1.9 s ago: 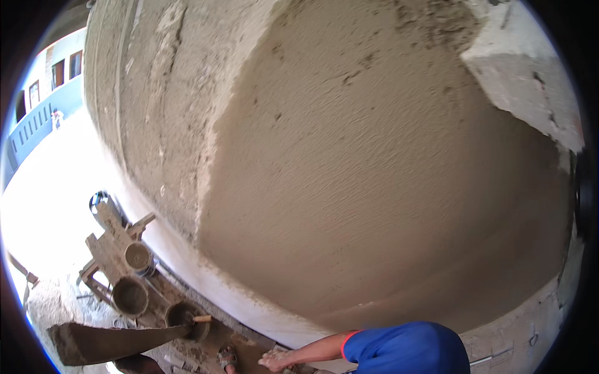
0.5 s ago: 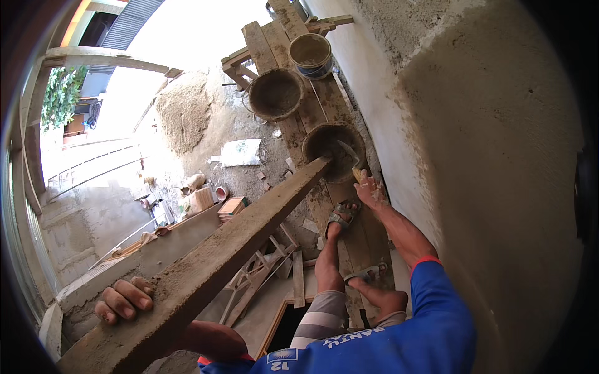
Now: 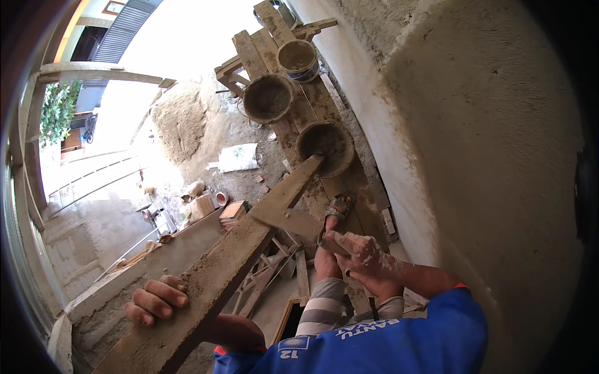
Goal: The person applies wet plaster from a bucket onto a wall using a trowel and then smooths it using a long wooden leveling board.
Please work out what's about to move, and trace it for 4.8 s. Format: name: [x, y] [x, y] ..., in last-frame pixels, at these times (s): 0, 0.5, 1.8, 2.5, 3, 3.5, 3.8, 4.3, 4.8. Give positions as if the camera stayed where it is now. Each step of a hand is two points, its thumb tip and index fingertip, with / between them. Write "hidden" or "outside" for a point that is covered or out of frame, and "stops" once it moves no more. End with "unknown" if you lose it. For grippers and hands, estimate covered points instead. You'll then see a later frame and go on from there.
long wooden leveling board: [232, 254] [224, 244] [179, 353] [128, 154] [58, 75] outside outside outside outside
wooden-handled metal trowel: [316, 236] [325, 158] [360, 187] [357, 267] [366, 230] [435, 331] [431, 348] outside outside
left hand: [142, 331]/[152, 316] [100, 361]/[106, 357] outside unknown
right hand: [339, 252]/[335, 230] [343, 182]/[344, 172] [362, 196]/[365, 184] [391, 248]/[389, 215] [384, 223]/[384, 203] [422, 305]/[429, 296] [409, 324]/[416, 316] [400, 333]/[411, 325] [412, 342]/[406, 325]

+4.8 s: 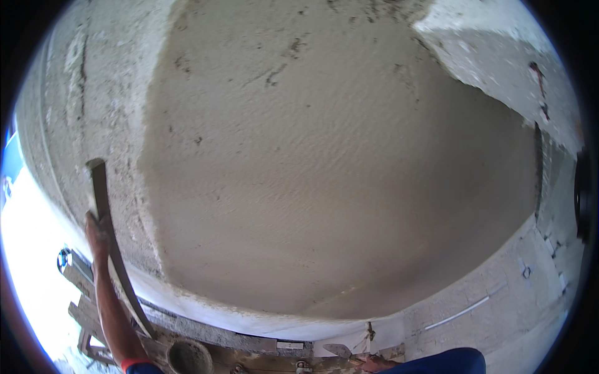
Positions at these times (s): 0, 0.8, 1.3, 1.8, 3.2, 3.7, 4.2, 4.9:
long wooden leveling board: [114, 252] [126, 216] [126, 242] [115, 256] stops
wooden-handled metal trowel: [349, 355] [357, 360] [353, 360] [366, 342] [376, 338] [372, 343] [376, 334] [384, 345]
left hand: [96, 219]/[86, 211] [109, 197]/[107, 194] [112, 244]/[103, 249] outside [275, 372]/[269, 372] outside outside outside
right hand: [360, 355]/[348, 359] [358, 364]/[358, 359] [363, 371]/[361, 366] [379, 353]/[377, 346] [380, 346]/[380, 344] [377, 348]/[377, 349] [381, 342]/[379, 341] [391, 350]/[387, 347]

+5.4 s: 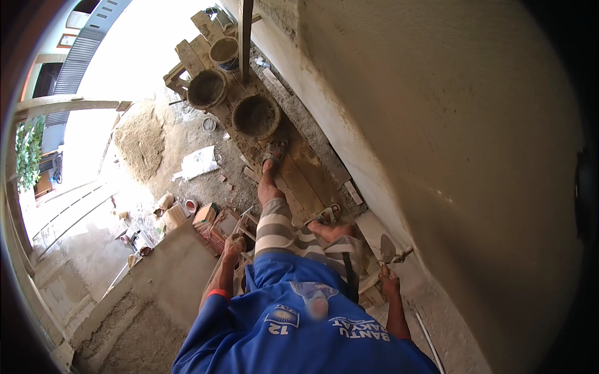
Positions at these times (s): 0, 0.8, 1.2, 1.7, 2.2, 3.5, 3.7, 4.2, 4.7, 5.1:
wooden-handled metal trowel: [386, 260] [348, 203] [357, 233] hidden hidden [364, 209] [365, 213] [363, 210] [361, 207] [360, 206]
blue and white water bucket: [226, 53] [226, 53] [226, 53] [226, 53] [221, 46] [264, 137] [263, 135] [259, 137] [262, 141] [255, 132]
left hand: [243, 237]/[240, 234] [216, 190]/[216, 189] [231, 127]/[221, 121] [225, 68]/[226, 60] [221, 57]/[221, 53] [265, 161]/[264, 156] [266, 158]/[265, 154] [264, 159]/[262, 155] [269, 160]/[265, 159] [260, 156]/[258, 151]
right hand: [381, 276]/[383, 271] [348, 224]/[351, 219] [358, 247]/[360, 246] [277, 155]/[278, 155] [276, 146]/[277, 147] [364, 224]/[366, 220] [366, 229]/[368, 225] [364, 227]/[366, 223] [364, 221]/[364, 222] [360, 223]/[363, 218]

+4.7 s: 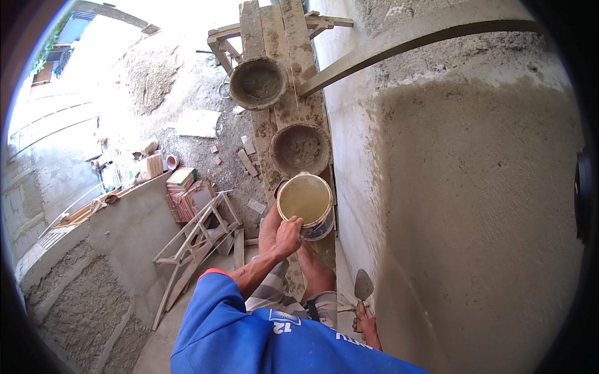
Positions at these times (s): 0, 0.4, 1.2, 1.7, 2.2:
wooden-handled metal trowel: [362, 296] [362, 296] [361, 284] [345, 220] [310, 157]
blue and white water bucket: [306, 205] [306, 198] [289, 25] [297, 47] [296, 51]
left hand: [304, 230]/[301, 226] [301, 229]/[301, 223] [286, 46]/[287, 41] [294, 59]/[297, 54] [279, 155]/[261, 150]
right hand: [360, 311]/[358, 308] [357, 312]/[359, 306] [354, 300]/[357, 294] [341, 238]/[349, 227] [304, 171]/[313, 167]

